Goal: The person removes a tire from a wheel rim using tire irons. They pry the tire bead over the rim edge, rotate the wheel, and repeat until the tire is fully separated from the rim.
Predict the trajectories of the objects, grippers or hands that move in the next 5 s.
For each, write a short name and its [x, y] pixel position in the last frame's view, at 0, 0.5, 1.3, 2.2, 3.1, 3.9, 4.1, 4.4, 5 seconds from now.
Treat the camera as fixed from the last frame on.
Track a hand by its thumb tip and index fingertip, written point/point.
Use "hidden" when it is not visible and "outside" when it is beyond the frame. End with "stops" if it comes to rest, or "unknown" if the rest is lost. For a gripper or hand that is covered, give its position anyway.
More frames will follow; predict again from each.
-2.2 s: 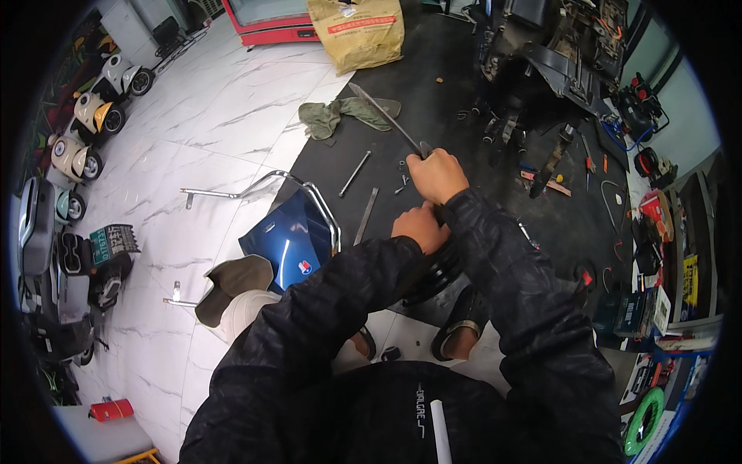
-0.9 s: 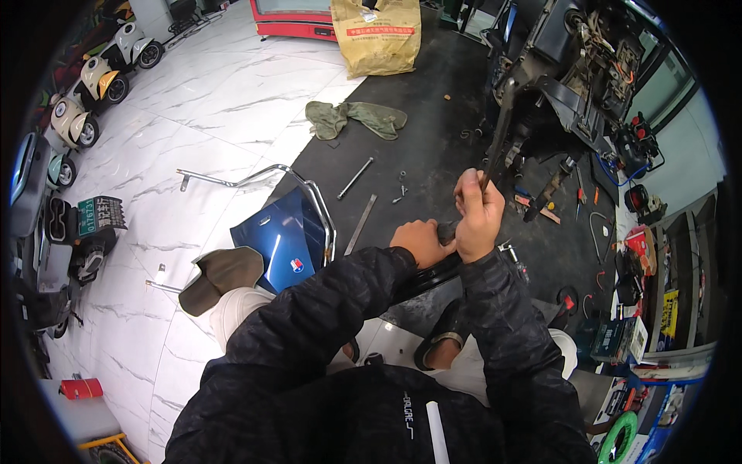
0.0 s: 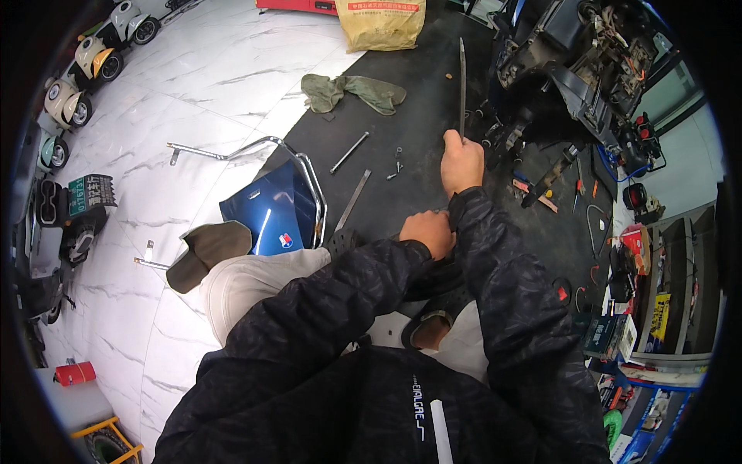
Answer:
flat steel tire iron: [463, 104] [471, 113] [483, 121] [458, 112] [461, 196] [461, 190] [465, 191] [464, 191] [473, 187]
flat steel tire iron: hidden hidden [475, 278] hidden [481, 275] [477, 257] [499, 232] [478, 218] [479, 218]
left hand: [444, 235]/[438, 230] [448, 237]/[445, 234] [461, 242]/[444, 238] [465, 237]/[442, 233] [463, 233]/[434, 233] [464, 225]/[433, 228] stops
right hand: [451, 133]/[448, 151] [458, 142]/[454, 158] [467, 147]/[463, 162] [450, 137]/[451, 157] [504, 284]/[514, 286] [500, 263]/[509, 258] [501, 242]/[501, 232] [475, 194]/[483, 214] [472, 182]/[475, 153]

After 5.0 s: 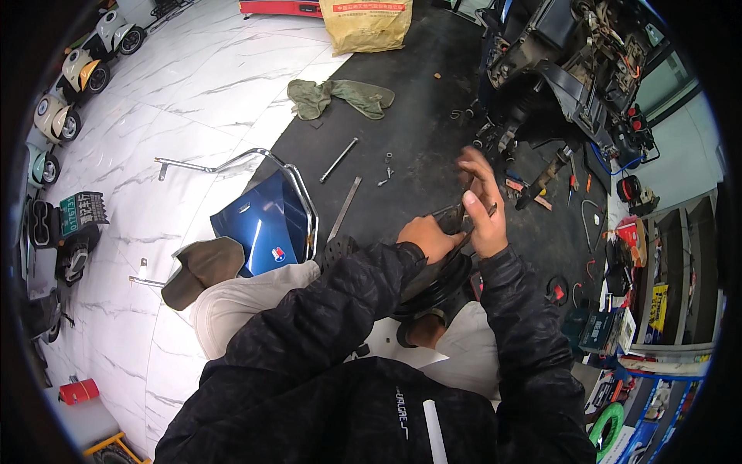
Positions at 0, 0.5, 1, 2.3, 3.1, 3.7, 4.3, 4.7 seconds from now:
black scooter wheel with tire: [436, 278] [436, 276] [428, 282] [415, 273] [426, 264] [435, 252] [422, 237] [441, 222]
flat steel tire iron: [466, 200] [465, 204] [447, 200] hidden [473, 185] [471, 183] [442, 160] [450, 162]
flat steel tire iron: [473, 230] [476, 241] [480, 271] [463, 244] [480, 193] [472, 190] [445, 167] hidden
left hand: [462, 237]/[441, 232] [462, 239]/[436, 233] [455, 232]/[421, 234] [367, 281]/[419, 244] [447, 265]/[441, 196] [455, 238]/[436, 182] [440, 216]/[416, 172] [483, 114]/[477, 128]
right hand: [465, 195]/[467, 164] [487, 214]/[489, 178] [529, 258]/[513, 277] [505, 206]/[482, 212] [512, 139]/[487, 156] [492, 145]/[478, 160] [453, 123]/[444, 134] [475, 125]/[457, 125]

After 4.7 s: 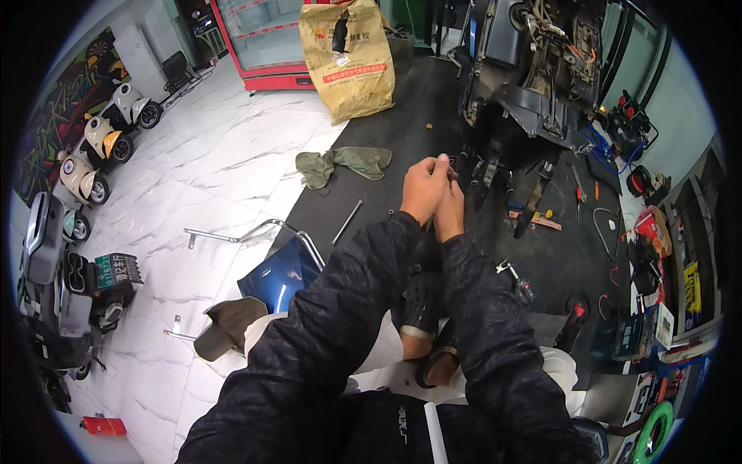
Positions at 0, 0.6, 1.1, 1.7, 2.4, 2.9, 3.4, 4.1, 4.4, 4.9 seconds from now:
black scooter wheel with tire: [424, 264] [424, 264] [424, 264] [414, 260] [398, 260] [385, 265] [398, 266] [424, 279] [435, 283] [438, 279]
flat steel tire iron: [427, 208] [439, 209] [447, 209] [457, 226] hidden hidden hidden hidden hidden [439, 281]
flat steel tire iron: hidden hidden hidden [413, 254] hidden hidden hidden [396, 292] hidden hidden
left hand: [447, 157]/[448, 171] [437, 157]/[439, 179] [434, 180]/[433, 205] [439, 263]/[431, 276] [436, 249]/[429, 262] [425, 238]/[419, 252] [422, 261]/[415, 276] [406, 292]/[403, 307] [423, 288]/[414, 284] [428, 275]/[421, 283]
right hand: [443, 170]/[431, 173] [464, 164]/[442, 183] [476, 159]/[455, 184] [509, 168]/[484, 192] [472, 217]/[449, 234] [468, 219]/[445, 236] [465, 305]/[441, 291] [446, 309]/[434, 299] [464, 283]/[448, 289] [443, 290]/[449, 306]

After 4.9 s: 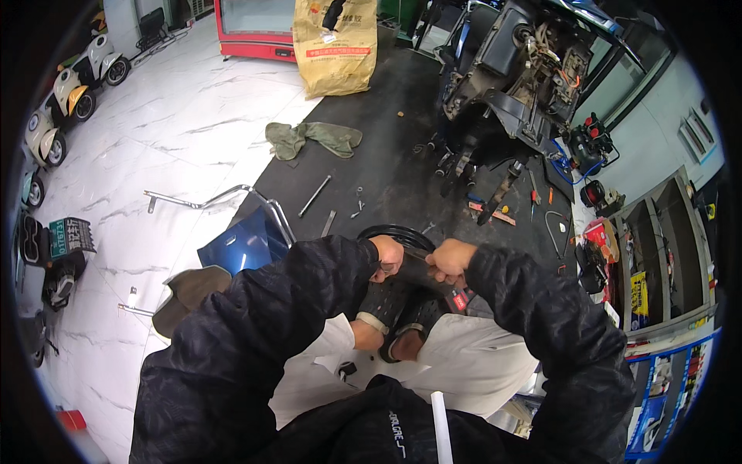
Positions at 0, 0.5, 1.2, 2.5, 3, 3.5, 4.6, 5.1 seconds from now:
black scooter wheel with tire: [408, 255] [400, 245] [394, 248] [392, 251] [387, 245] [393, 248] stops
flat steel tire iron: hidden hidden [388, 278] [397, 288] [396, 286] [400, 289] [396, 287] [401, 281]
left hand: [399, 251]/[391, 258] [386, 274]/[379, 271] [388, 275]/[384, 271] [399, 279]/[396, 278] [397, 276]/[395, 275] [404, 269]/[399, 272] [398, 279]/[394, 278] [409, 275]/[400, 276]
right hand: [421, 263]/[426, 277] [414, 271]/[421, 282] [411, 280]/[418, 285] [437, 257]/[446, 261] [421, 271]/[420, 266] [401, 288]/[408, 276] [432, 272]/[429, 265] [409, 300]/[415, 279]

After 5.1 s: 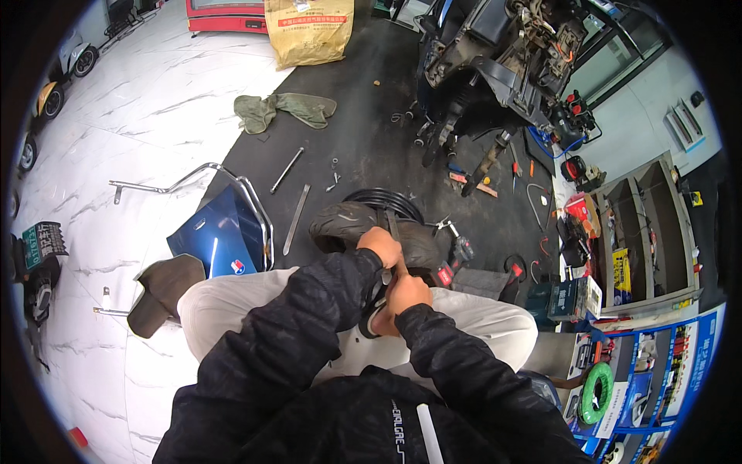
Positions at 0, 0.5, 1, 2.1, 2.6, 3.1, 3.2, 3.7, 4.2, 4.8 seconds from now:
black scooter wheel with tire: [374, 226] [376, 223] [375, 219] [368, 225] [378, 217] [377, 213] [372, 211] [365, 217] [364, 223] [373, 242]
flat steel tire iron: [395, 238] [413, 224] [409, 234] [409, 246] [415, 244] [400, 248] [390, 249] [370, 265] [373, 260] [402, 239]
flat steel tire iron: [384, 258] [389, 263] [387, 263] [374, 245] [377, 230] [377, 230] [366, 227] [334, 246] [319, 272] hidden
left hand: [393, 251]/[382, 252] [394, 249]/[384, 251] [393, 246]/[385, 251] [379, 260]/[368, 260] [385, 244]/[374, 245] [371, 248]/[361, 240] [365, 245]/[355, 237] [343, 253]/[325, 255] [345, 240]/[307, 230] [370, 232]/[363, 249]
right hand: [394, 278]/[400, 255] [434, 240]/[430, 236] [422, 258]/[419, 245] [420, 263]/[418, 253] [420, 255]/[423, 247] [398, 272]/[406, 262] [395, 272]/[400, 262] [374, 284]/[380, 275] [378, 274]/[380, 264] [414, 235]/[419, 243]

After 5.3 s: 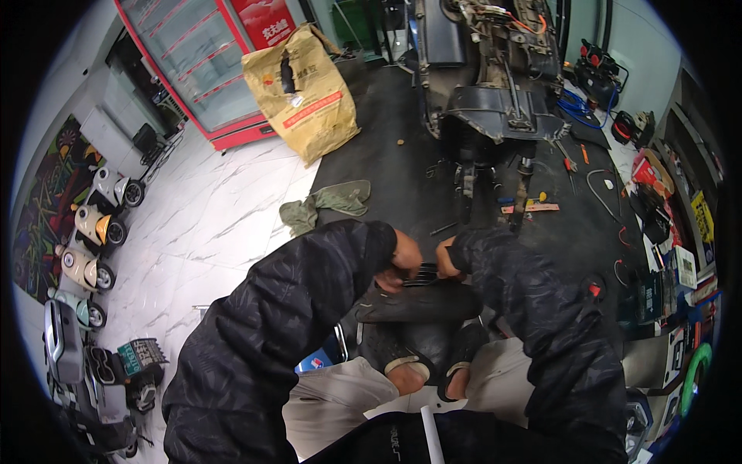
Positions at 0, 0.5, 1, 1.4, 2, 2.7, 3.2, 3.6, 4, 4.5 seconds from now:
black scooter wheel with tire: [417, 296] [398, 296] [413, 293] [411, 304] [419, 305] [440, 287] [431, 289] [436, 285] [439, 284] [428, 278]
flat steel tire iron: [426, 301] [403, 285] [414, 280] [422, 293] [450, 304] [438, 293] [423, 302] [427, 302] stops
left hand: [411, 280]/[402, 286] [366, 293]/[353, 294] [387, 301]/[382, 299] [391, 310]/[377, 314] [398, 302]/[390, 304] [418, 263]/[418, 263] [411, 283]/[409, 279] [412, 268]/[413, 263] [410, 262]/[413, 260] [398, 272]/[394, 271]
right hand: [440, 281]/[448, 278] [416, 282]/[420, 279] [426, 280]/[429, 275] [435, 291]/[440, 295] [473, 307]/[479, 310] [448, 309]/[457, 296] [427, 320]/[433, 317] [438, 333]/[438, 320] [436, 334]/[440, 317] [440, 329]/[443, 315]

